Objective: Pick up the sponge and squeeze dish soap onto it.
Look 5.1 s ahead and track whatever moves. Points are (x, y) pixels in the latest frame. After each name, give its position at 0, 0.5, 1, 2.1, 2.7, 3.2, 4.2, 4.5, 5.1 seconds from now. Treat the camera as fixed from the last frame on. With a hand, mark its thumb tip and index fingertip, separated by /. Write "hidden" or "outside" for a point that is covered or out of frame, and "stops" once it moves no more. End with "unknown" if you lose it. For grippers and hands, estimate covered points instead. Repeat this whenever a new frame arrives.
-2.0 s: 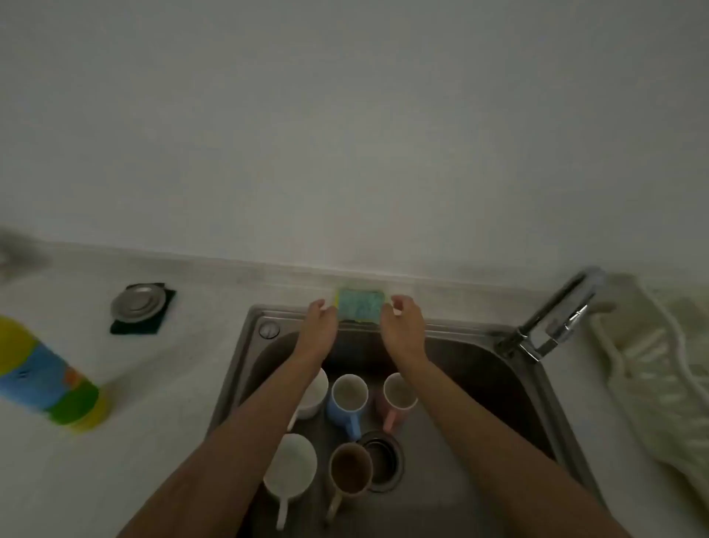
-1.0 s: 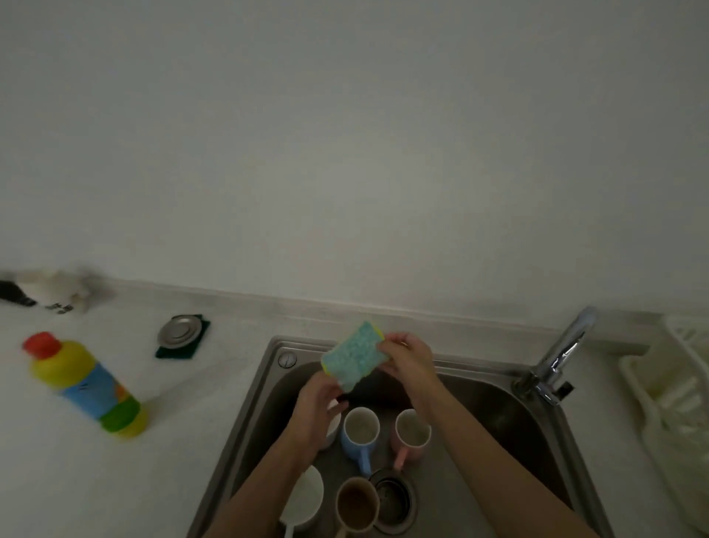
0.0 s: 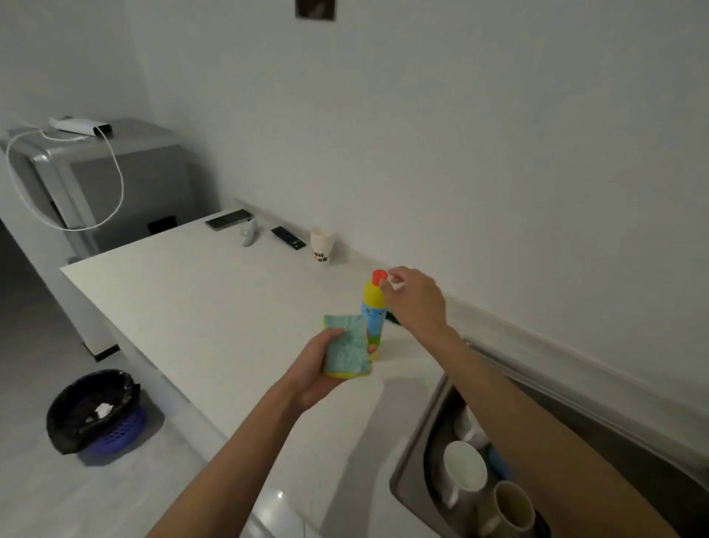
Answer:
green and yellow sponge: (347, 346) (333, 300) (340, 305) (309, 315) (325, 341) (328, 349) (329, 338) (327, 342) (329, 344)
yellow dish soap bottle with red cap: (374, 313) (372, 317) (378, 319) (377, 313) (400, 280) (406, 290) (412, 322) (408, 312) (407, 308)
left hand: (346, 335)/(362, 330) (332, 286)/(351, 285) (338, 288)/(359, 286) (295, 293)/(323, 302) (312, 318)/(338, 324) (316, 325)/(341, 332) (314, 316)/(342, 320) (311, 318)/(340, 322) (312, 321)/(340, 326)
right hand: (385, 278)/(389, 272) (377, 269)/(385, 269) (410, 324)/(401, 290) (353, 307)/(372, 293) (365, 296)/(351, 287) (373, 313)/(353, 297) (372, 341)/(359, 309) (373, 335)/(355, 303) (378, 326)/(362, 302)

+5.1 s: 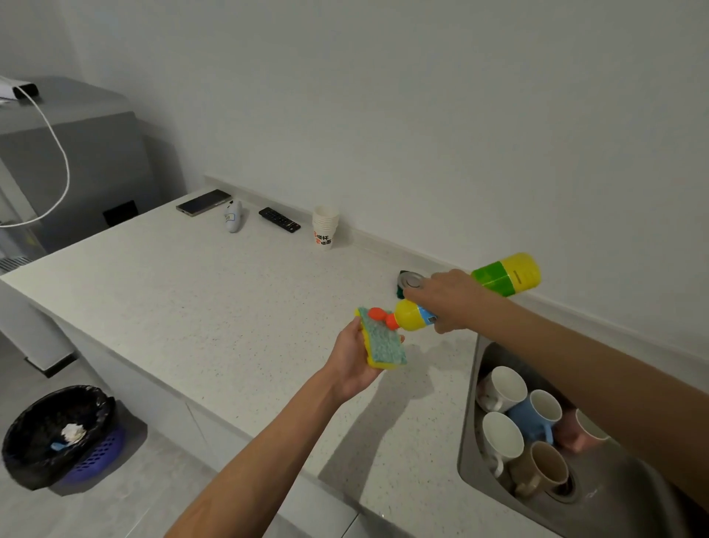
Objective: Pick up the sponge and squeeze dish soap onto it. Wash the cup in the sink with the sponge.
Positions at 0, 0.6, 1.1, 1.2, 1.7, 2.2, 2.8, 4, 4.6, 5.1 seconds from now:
green and yellow sponge: (381, 339) (381, 327) (379, 328) (379, 326) (364, 330) (363, 325) (392, 346) (699, 489) (690, 470) (693, 469)
yellow dish soap bottle with red cap: (463, 293) (460, 307) (456, 298) (461, 291) (409, 299) (400, 300) stops
beige mug with cartoon print: (541, 467) (541, 467) (541, 467) (541, 467) hidden hidden hidden (544, 466) (633, 470) (639, 469)
left hand: (359, 317)/(387, 318) (361, 304)/(391, 308) (363, 316)/(390, 311) (361, 315)/(387, 311) (348, 319)/(376, 317) (345, 313)/(373, 314) (378, 330)/(399, 330) (548, 478)/(539, 487) (628, 442)/(618, 460) (630, 428)/(623, 444)
right hand: (437, 316)/(415, 291) (428, 327)/(409, 294) (426, 314)/(408, 287) (430, 304)/(413, 274) (390, 286)/(449, 239) (384, 283)/(412, 239) (427, 286)/(451, 262) outside/(699, 476) (691, 462)/(693, 474) (701, 459)/(674, 454)

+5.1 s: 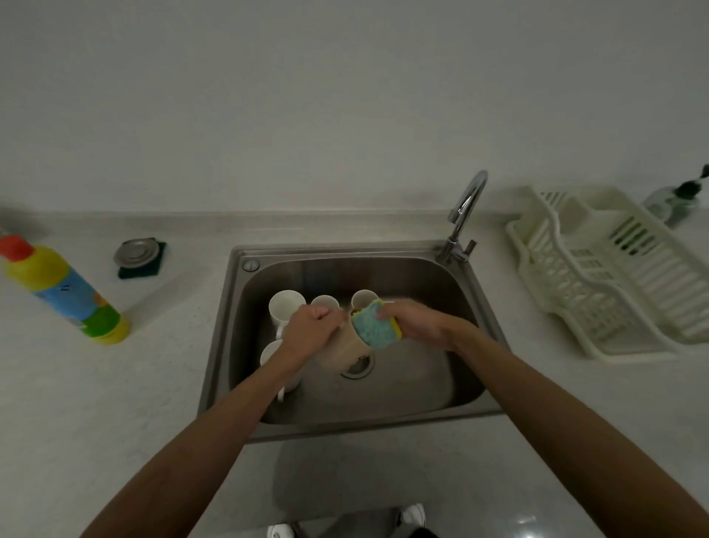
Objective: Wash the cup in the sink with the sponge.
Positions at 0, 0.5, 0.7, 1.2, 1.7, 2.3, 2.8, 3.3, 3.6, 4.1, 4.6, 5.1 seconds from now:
green and yellow sponge: (376, 325) (400, 313) (407, 312) (403, 324) (396, 330) (395, 323) (392, 319) (398, 309) (401, 322) (388, 315) (395, 308) (403, 290)
beige mug with cartoon print: (345, 345) (383, 331) (385, 333) (373, 337) (380, 344) (402, 352) (404, 352) (394, 343) (377, 331) (377, 329) (388, 336) (394, 324)
left hand: (339, 311)/(324, 333) (372, 298)/(362, 316) (374, 298)/(366, 316) (361, 303)/(356, 320) (368, 311)/(359, 331) (377, 318)/(384, 337) (375, 318)/(386, 337) (369, 312)/(375, 331) (366, 300)/(354, 321) (358, 297)/(355, 318) (361, 306)/(356, 322) (369, 289)/(365, 313)
right hand: (377, 314)/(365, 318) (393, 307)/(386, 314) (400, 307)/(393, 315) (401, 320)/(411, 330) (417, 334)/(389, 334) (417, 317)/(380, 320) (419, 306)/(381, 313) (424, 309)/(386, 309) (408, 318)/(409, 332) (400, 310)/(392, 321) (419, 315)/(386, 313) (408, 280)/(401, 290)

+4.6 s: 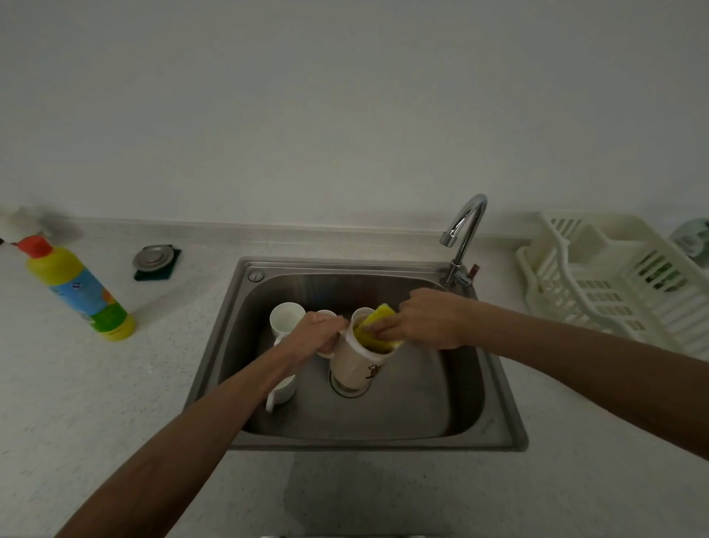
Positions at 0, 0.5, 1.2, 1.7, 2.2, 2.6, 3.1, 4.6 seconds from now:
green and yellow sponge: (378, 328) (385, 310) (360, 331) (358, 321) (367, 312) (360, 311) (360, 286) (357, 285)
beige mug with cartoon print: (361, 355) (366, 344) (349, 314) (349, 321) (348, 310) (347, 296) (350, 316) (345, 308)
left hand: (345, 324)/(336, 338) (354, 307)/(346, 330) (325, 294)/(330, 311) (325, 300)/(329, 316) (320, 294)/(327, 310) (317, 287)/(323, 303) (330, 296)/(337, 317) (319, 299)/(312, 310)
right hand: (402, 337)/(368, 332) (391, 301)/(384, 310) (366, 351)/(353, 317) (367, 344)/(349, 311) (363, 314)/(374, 300) (346, 310)/(368, 289) (348, 280)/(380, 266) (344, 293)/(363, 272)

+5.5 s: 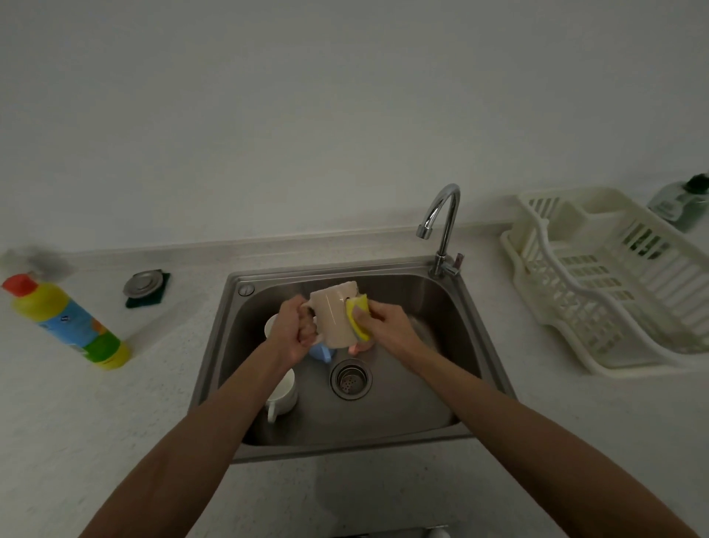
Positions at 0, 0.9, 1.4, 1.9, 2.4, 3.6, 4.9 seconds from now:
green and yellow sponge: (359, 316) (363, 308) (373, 313) (368, 304) (376, 310) (344, 302) (355, 305)
beige mug with cartoon print: (336, 315) (340, 305) (344, 329) (361, 323) (353, 316) (353, 332) (348, 329)
left hand: (308, 304)/(297, 317) (312, 294)/(304, 307) (325, 304)/(322, 320) (331, 322)/(331, 320) (333, 331)/(345, 332) (336, 319)/(342, 338) (327, 332)/(330, 326)
right hand: (352, 308)/(353, 311) (359, 294)/(362, 314) (371, 307)/(363, 314) (371, 300)/(375, 296) (375, 309)/(368, 299) (346, 312)/(336, 285) (361, 313)/(358, 287)

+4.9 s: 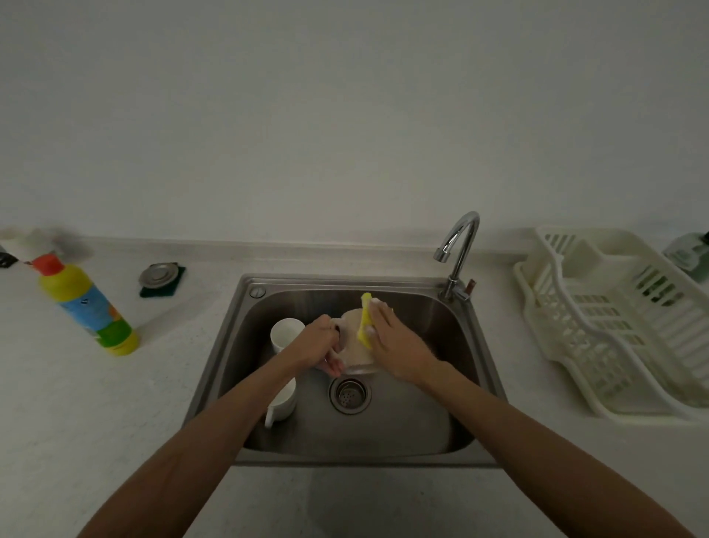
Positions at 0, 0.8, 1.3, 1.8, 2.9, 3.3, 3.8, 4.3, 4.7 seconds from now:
green and yellow sponge: (367, 319) (355, 316) (380, 311) (400, 318) (387, 331) (374, 320) (392, 327) (368, 319) (360, 307)
beige mug with cartoon print: (357, 342) (355, 339) (363, 336) (375, 328) (368, 337) (370, 356) (361, 349) (346, 344) (349, 341)
left hand: (336, 343)/(339, 337) (344, 333)/(345, 341) (339, 339)/(340, 333) (341, 345)/(352, 336) (342, 312)/(352, 337) (359, 313)/(365, 334) (342, 314)/(346, 333) (327, 312)/(330, 330) (328, 308)/(331, 326)
right hand: (372, 327)/(371, 302) (355, 341)/(348, 308) (381, 312)/(379, 318) (393, 312)/(373, 321) (391, 324)/(381, 328) (387, 318)/(377, 310) (400, 346)/(387, 326) (378, 330)/(372, 328) (368, 318)/(360, 316)

